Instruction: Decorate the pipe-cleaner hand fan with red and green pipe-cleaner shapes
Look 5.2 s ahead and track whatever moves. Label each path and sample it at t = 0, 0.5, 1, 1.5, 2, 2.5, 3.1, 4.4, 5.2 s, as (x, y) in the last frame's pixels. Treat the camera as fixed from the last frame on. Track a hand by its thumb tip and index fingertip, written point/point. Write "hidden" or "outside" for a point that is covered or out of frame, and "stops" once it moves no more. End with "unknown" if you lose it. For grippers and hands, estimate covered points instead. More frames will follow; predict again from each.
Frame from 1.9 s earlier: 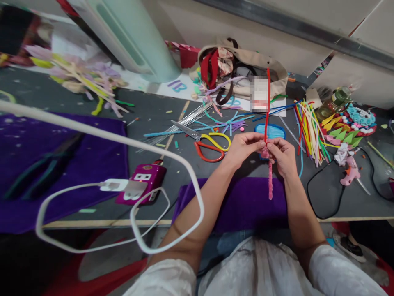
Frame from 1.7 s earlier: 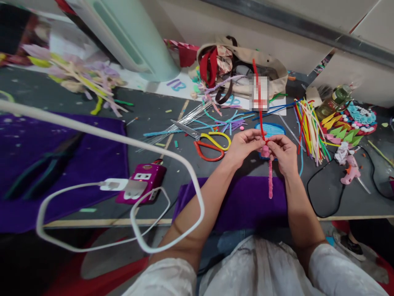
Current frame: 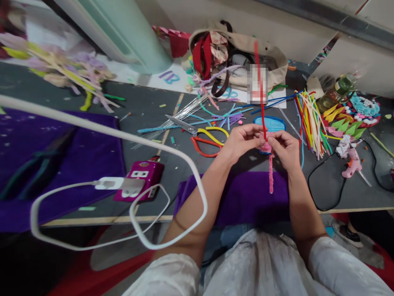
red pipe cleaner: (261, 95) (252, 89) (261, 90) (255, 107) (243, 108) (242, 102) (229, 107) (265, 104) (258, 98)
left hand: (268, 141)/(267, 132) (268, 142)/(264, 138) (266, 142)/(264, 138) (268, 140)/(264, 137) (268, 142)/(265, 138) (266, 141)/(262, 137) (265, 138)/(258, 134) (268, 141)/(266, 134) (268, 142)/(268, 132)

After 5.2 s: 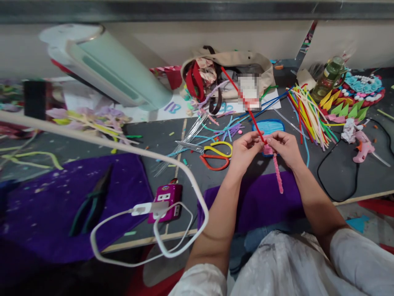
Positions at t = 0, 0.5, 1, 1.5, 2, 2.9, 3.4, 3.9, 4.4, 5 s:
red pipe cleaner: (246, 105) (257, 91) (275, 104) (293, 111) (266, 102) (269, 98) (253, 97) (272, 104) (268, 136) (266, 138)
left hand: (266, 143)/(264, 134) (266, 143)/(263, 134) (271, 149)/(268, 137) (267, 146)/(264, 137) (265, 139)/(261, 136) (267, 141)/(265, 136) (260, 138)/(258, 134) (264, 143)/(262, 136) (261, 143)/(260, 133) (260, 139)/(256, 133)
right hand: (265, 139)/(267, 142) (265, 138)/(268, 142) (268, 138)/(269, 143) (270, 136)/(271, 138) (268, 137)/(267, 139) (266, 137)/(269, 142) (283, 129)/(280, 141) (271, 138)/(264, 130) (267, 139)/(265, 139) (265, 140)/(262, 138)

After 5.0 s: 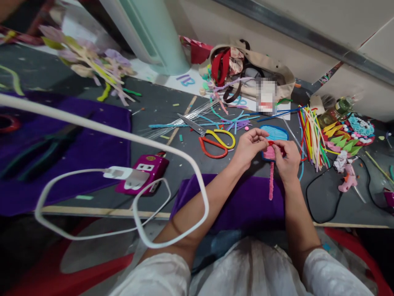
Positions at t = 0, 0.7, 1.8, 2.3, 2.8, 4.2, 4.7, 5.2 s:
red pipe cleaner: (275, 145) (281, 149) (279, 154) (283, 156) (302, 167) (305, 176) (305, 179) (300, 178)
left hand: (270, 144)/(267, 137) (274, 146)/(272, 145) (270, 151)/(269, 151) (274, 151)/(270, 150) (270, 151)/(267, 151) (274, 150)/(273, 151) (276, 149)/(273, 146) (275, 147)/(269, 147)
right hand: (274, 146)/(271, 143) (276, 146)/(273, 145) (274, 149)/(270, 147) (276, 149)/(274, 150) (273, 152)/(268, 151) (274, 149)/(272, 156) (278, 147)/(273, 150) (275, 148)/(272, 150)

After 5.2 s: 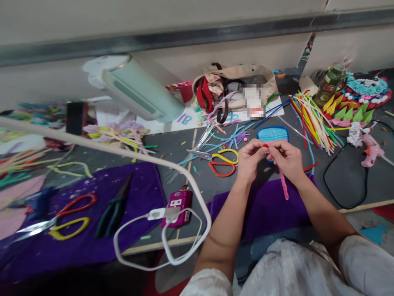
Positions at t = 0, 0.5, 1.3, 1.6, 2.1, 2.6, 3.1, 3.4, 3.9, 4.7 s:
red pipe cleaner: (305, 169) (282, 166) (279, 164) (280, 165) (278, 153) (307, 149) (307, 141) (307, 141) (306, 141) (304, 143)
left hand: (269, 148)/(265, 149) (270, 151)/(267, 149) (268, 152)/(266, 150) (269, 153)/(266, 152) (266, 149)/(263, 151) (265, 154)/(264, 155) (265, 153)/(264, 154) (265, 156)/(265, 156) (268, 154)/(266, 156) (266, 152)/(263, 156)

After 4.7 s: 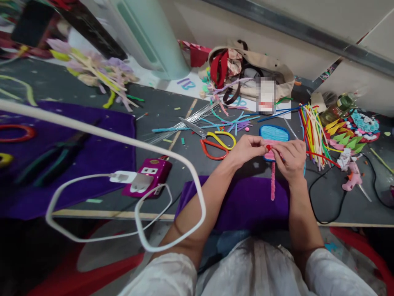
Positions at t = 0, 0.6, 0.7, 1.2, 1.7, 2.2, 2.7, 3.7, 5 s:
red pipe cleaner: (308, 154) (308, 157) (308, 158) (304, 172) (301, 174) (302, 173) (304, 165) (303, 164) (273, 145)
left hand: (270, 151)/(264, 153) (272, 150)/(268, 152) (273, 149)/(269, 152) (276, 146)/(273, 150) (275, 148)/(273, 151) (274, 147)/(273, 149) (272, 145)/(268, 148) (270, 151)/(268, 154) (273, 144)/(271, 146)

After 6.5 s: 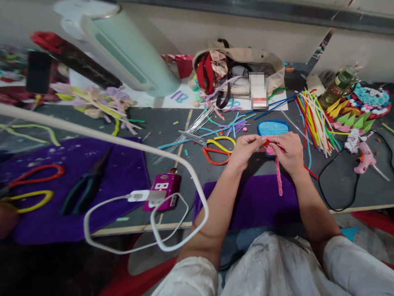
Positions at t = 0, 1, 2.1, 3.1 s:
right hand: (270, 142)/(267, 142) (273, 139)/(272, 140) stops

